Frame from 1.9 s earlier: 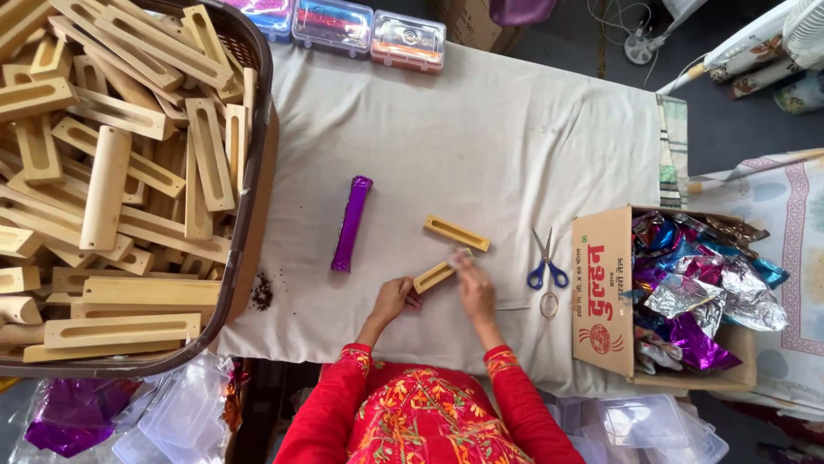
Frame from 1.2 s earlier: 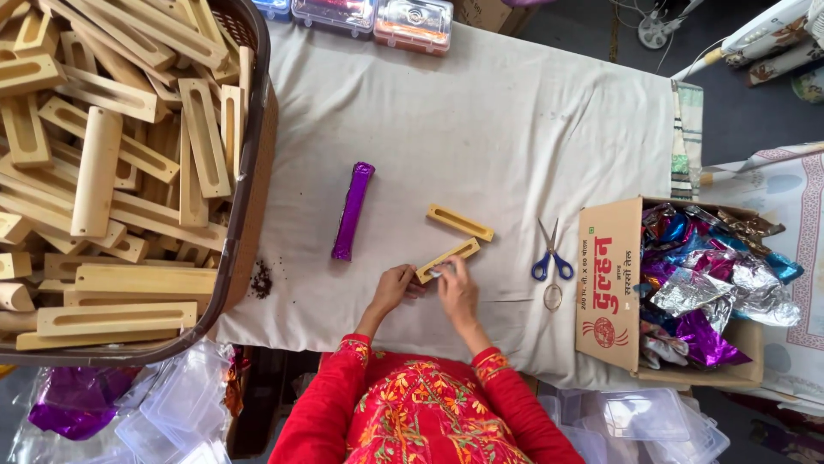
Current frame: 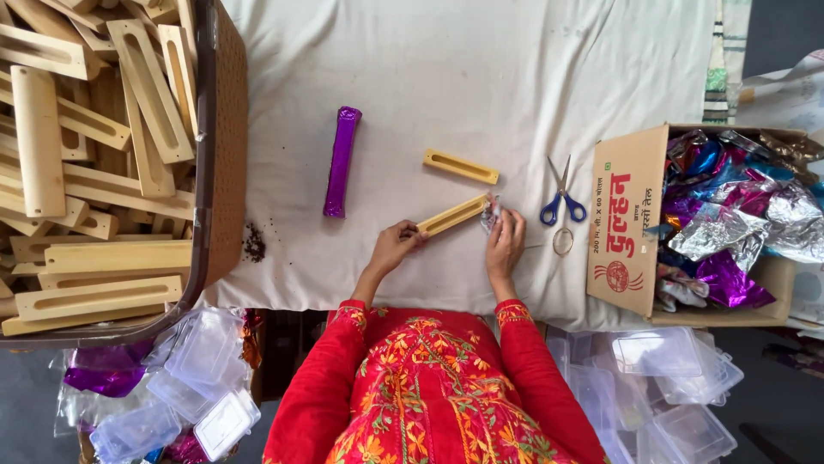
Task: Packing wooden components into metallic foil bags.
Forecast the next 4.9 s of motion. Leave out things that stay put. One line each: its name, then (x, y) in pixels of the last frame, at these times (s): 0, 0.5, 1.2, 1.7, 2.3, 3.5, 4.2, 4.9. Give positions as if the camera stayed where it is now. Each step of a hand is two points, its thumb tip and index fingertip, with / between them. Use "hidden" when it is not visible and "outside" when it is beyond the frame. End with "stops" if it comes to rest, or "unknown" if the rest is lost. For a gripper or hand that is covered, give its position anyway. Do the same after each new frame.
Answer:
slotted wooden block: (453, 217) (407, 161) (409, 135) (392, 148) (404, 140) stops
slotted wooden block: (461, 166) (461, 166) (464, 169) (467, 182) (455, 181) (434, 209) stops
small patterned cloth rag: (491, 214) (504, 207) (503, 207) (503, 206) (500, 201) (413, 221) (424, 208) (448, 198)
left hand: (424, 233)/(420, 233) (385, 198)/(385, 197) (431, 178)/(439, 160) (440, 139)/(440, 106) (437, 207)/(443, 188) (403, 216)/(408, 209) stops
right hand: (499, 218)/(505, 206) (510, 217)/(511, 208) (506, 220)/(509, 210) (506, 218)/(509, 210) (500, 215)/(503, 206) (435, 236)/(421, 212) (430, 224)/(427, 199) (449, 213)/(444, 188)

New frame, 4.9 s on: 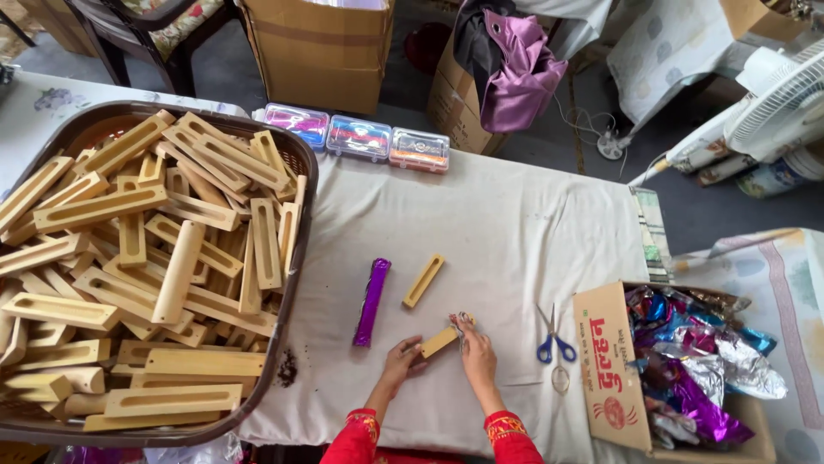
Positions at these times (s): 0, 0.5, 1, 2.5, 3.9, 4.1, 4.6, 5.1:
small patterned cloth rag: (462, 325) (452, 333) (441, 334) (435, 343) (466, 326) (434, 343) (436, 345) (442, 333)
right hand: (463, 338)/(459, 316) (462, 350)/(453, 330) (453, 356)/(445, 333) (453, 361)/(443, 337) (471, 349)/(467, 332) (449, 364)/(439, 343) (451, 369)/(438, 342) (458, 355)/(454, 330)

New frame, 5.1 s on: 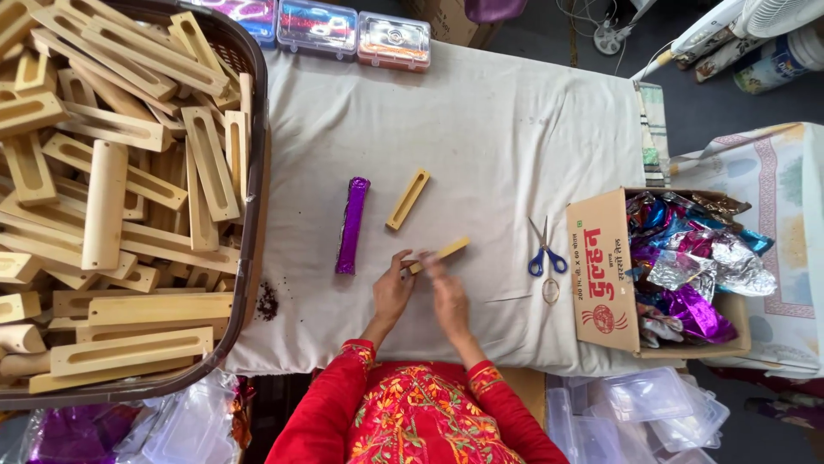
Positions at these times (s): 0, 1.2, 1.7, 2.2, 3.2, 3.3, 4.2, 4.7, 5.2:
small patterned cloth rag: (426, 260) (443, 261) (450, 263) (449, 263) (423, 268) (453, 263) (454, 264) (457, 257) (426, 269)
left hand: (412, 275)/(405, 251) (417, 279)/(409, 268) stops
right hand: (444, 281)/(439, 257) (449, 271)/(445, 249) (451, 276)/(455, 257) (449, 272)/(452, 257) (446, 289)/(427, 262) (457, 278)/(449, 251) (456, 269)/(451, 256) (458, 275)/(451, 251) (440, 291)/(433, 262)

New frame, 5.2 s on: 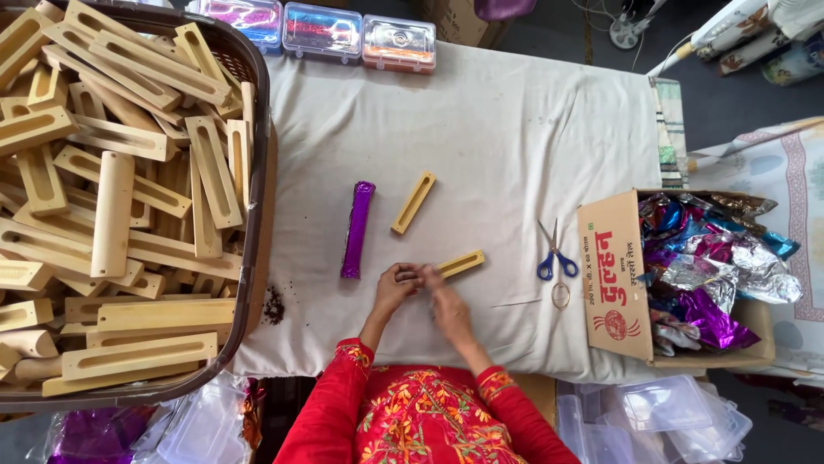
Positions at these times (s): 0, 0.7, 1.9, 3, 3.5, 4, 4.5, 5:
small patterned cloth rag: (427, 273) (473, 260) (479, 256) (430, 280) (461, 262) (498, 267) (471, 262) (478, 262)
left hand: (420, 280)/(415, 268) (422, 278)/(417, 267) (428, 283)/(425, 273) (428, 292)/(424, 275) (437, 290)/(430, 276) (432, 290)/(428, 278) (419, 283)/(418, 272) (426, 280)/(418, 274)
right hand: (442, 295)/(434, 267) (476, 277)/(470, 251) (482, 269)/(482, 245) (450, 302)/(436, 276) (467, 278)/(462, 256) (498, 274)/(500, 257) (475, 275)/(470, 257) (482, 267)/(480, 251)

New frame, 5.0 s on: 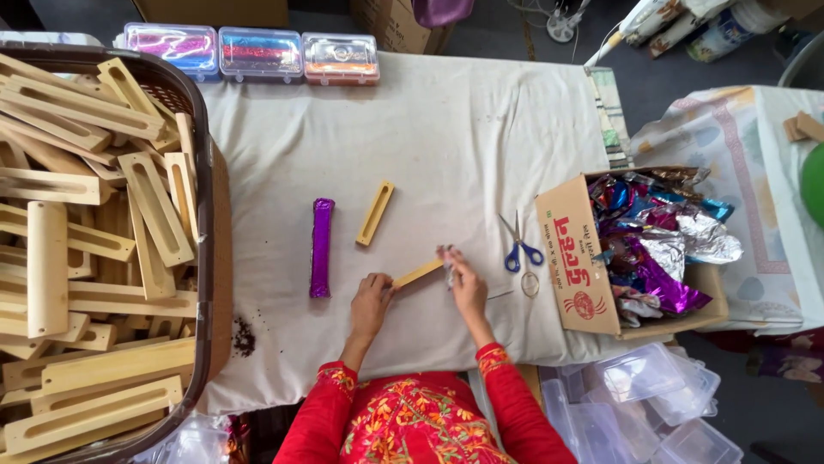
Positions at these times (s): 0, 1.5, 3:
small patterned cloth rag: (448, 262) (410, 276) (444, 259)
right hand: (452, 266)/(448, 251) (423, 284)/(415, 273) (444, 268)/(437, 261)

